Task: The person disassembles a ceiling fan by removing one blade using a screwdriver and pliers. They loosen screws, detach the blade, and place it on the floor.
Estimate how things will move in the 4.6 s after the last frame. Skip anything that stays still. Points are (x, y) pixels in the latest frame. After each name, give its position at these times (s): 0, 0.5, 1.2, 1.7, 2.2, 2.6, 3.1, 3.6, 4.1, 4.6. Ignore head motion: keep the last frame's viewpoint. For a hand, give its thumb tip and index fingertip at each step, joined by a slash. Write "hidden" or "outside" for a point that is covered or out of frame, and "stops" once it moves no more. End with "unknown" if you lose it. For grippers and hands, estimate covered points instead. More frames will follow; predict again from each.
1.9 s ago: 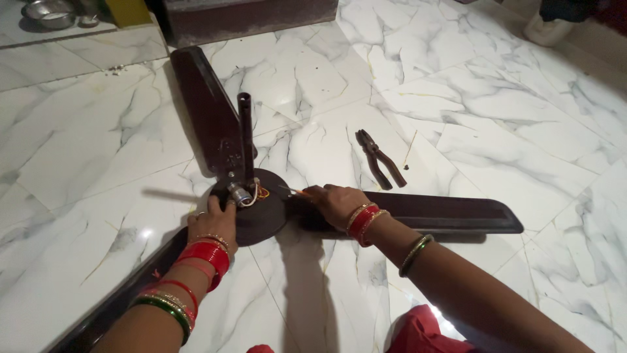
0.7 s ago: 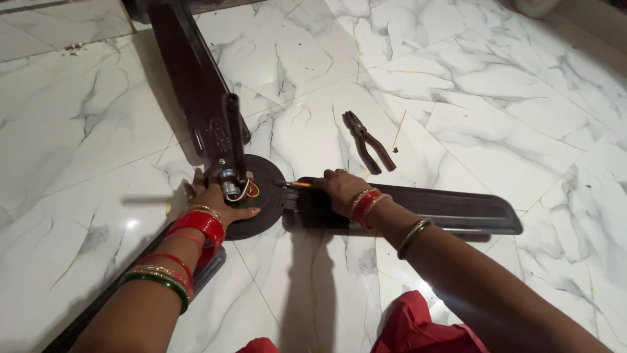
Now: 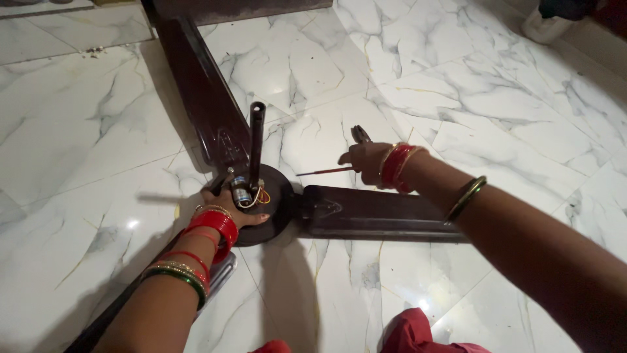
green-handled screwdriver: (343, 169) (337, 169) (328, 166) (327, 164) (327, 165) (316, 169) (316, 173) (314, 173) (318, 167) (316, 165)
right hand: (359, 175)/(343, 169) (346, 167)/(346, 161) (339, 163)/(341, 159) (334, 160)/(337, 159) (334, 161)/(339, 158) (320, 167)/(343, 157) (335, 168)/(344, 158) (320, 176)/(346, 163) (317, 149)/(330, 146) (312, 155)/(345, 154)

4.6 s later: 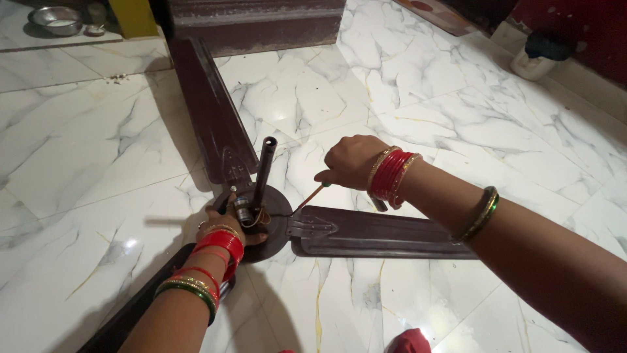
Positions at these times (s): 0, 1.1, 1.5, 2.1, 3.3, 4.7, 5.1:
left hand: (267, 242)/(233, 194) (263, 243)/(223, 196) (265, 242)/(226, 193) (264, 240)/(225, 200) (260, 242)/(224, 196) (258, 246)/(216, 201) (256, 248)/(230, 211)
right hand: (316, 179)/(346, 178) (315, 180)/(319, 166) (318, 180)/(350, 176) (318, 182)/(339, 161) (322, 180)/(323, 179) (318, 188)/(322, 177) (311, 173)/(336, 165)

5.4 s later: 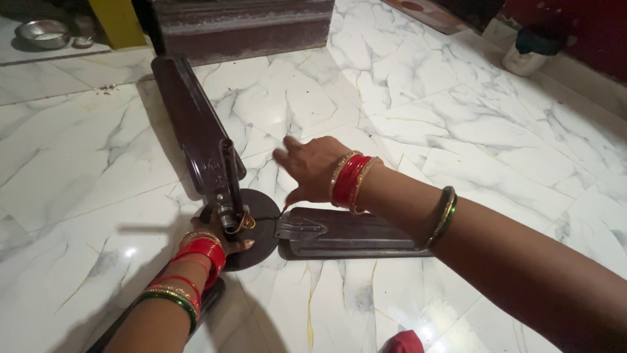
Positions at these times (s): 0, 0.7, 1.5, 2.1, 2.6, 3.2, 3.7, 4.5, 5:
green-handled screwdriver: (288, 203) (306, 200) (313, 200) (312, 185) (313, 186) (318, 189) (321, 190) (342, 190) (340, 212)
left hand: (248, 249)/(219, 205) (249, 250)/(224, 207) (249, 246)/(213, 226) (251, 251)/(215, 218) (247, 251)/(207, 222) (249, 249)/(212, 219) (251, 248)/(211, 214) (251, 245)/(209, 219) (251, 245)/(208, 223)
right hand: (286, 204)/(290, 161) (300, 195)/(334, 191) (318, 195)/(332, 192) (314, 175)/(321, 165) (315, 179)/(308, 154) (335, 182)/(326, 171) (329, 188)/(337, 178) (363, 198)/(366, 191) (359, 229)/(365, 225)

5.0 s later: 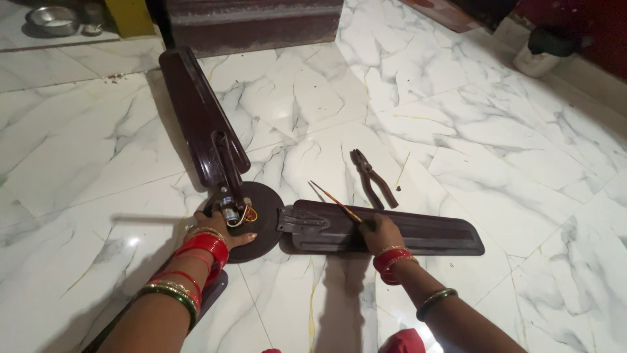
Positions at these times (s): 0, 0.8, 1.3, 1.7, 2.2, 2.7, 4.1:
right hand: (363, 227)/(369, 223) (350, 221)/(357, 209) (301, 208)/(304, 202) (282, 214)/(291, 208) (284, 218)/(289, 211) stops

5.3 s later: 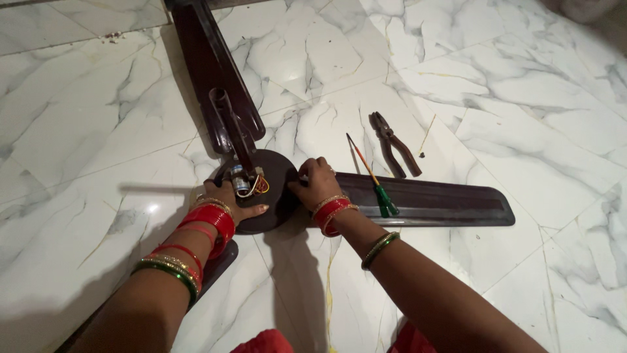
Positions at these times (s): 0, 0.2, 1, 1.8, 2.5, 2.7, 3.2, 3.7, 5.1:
ceiling fan motor with downrod and blades: (258, 189) (258, 189) (258, 189) (255, 191) (258, 179) (254, 177) (253, 184) (248, 175) (248, 177)
left hand: (266, 211)/(223, 183) (266, 212)/(224, 185) (266, 212)/(223, 184) (265, 212)/(225, 187) (264, 197)/(229, 199) (266, 197)/(246, 200) (286, 184)/(284, 183) (291, 181)/(294, 175) (290, 205)/(296, 175)
right hand: (294, 187)/(303, 175) (298, 185)/(296, 176) (296, 184)/(299, 174) (301, 188)/(291, 171) (316, 180)/(326, 178) (326, 187)/(340, 185) (386, 181)/(391, 179) (428, 155)/(432, 159) (352, 222)/(356, 174)

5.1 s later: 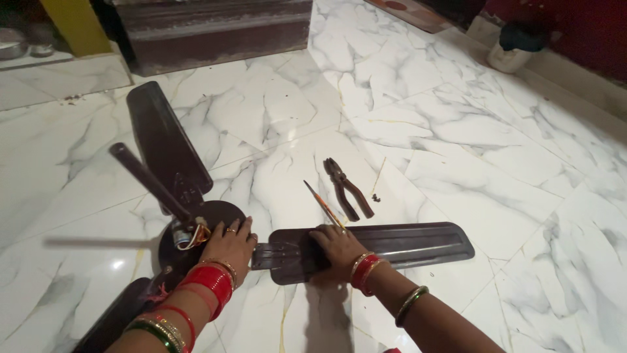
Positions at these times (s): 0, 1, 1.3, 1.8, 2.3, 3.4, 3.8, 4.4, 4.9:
dark brown fan blade: (365, 249) (365, 249) (365, 249) (365, 249) (365, 249) (377, 254) (374, 235) (324, 215) (331, 200)
green-handled screwdriver: (330, 214) (330, 214) (332, 211) (316, 190) (315, 192) (315, 192) hidden hidden hidden
left hand: (246, 267)/(252, 235) (236, 274)/(253, 240) (236, 276)/(252, 241) (231, 274)/(250, 242) (232, 277)/(250, 243) (234, 282)/(253, 243) (294, 247)/(273, 215) (303, 175)/(298, 181) (284, 157)/(276, 164)
right hand: (311, 280)/(313, 229) (322, 270)/(319, 227) (351, 231)/(352, 223) (335, 202)/(333, 197) (311, 247)/(313, 223) (330, 250)/(336, 228) (353, 188)/(357, 183) (343, 153)/(342, 159) (344, 247)/(375, 200)

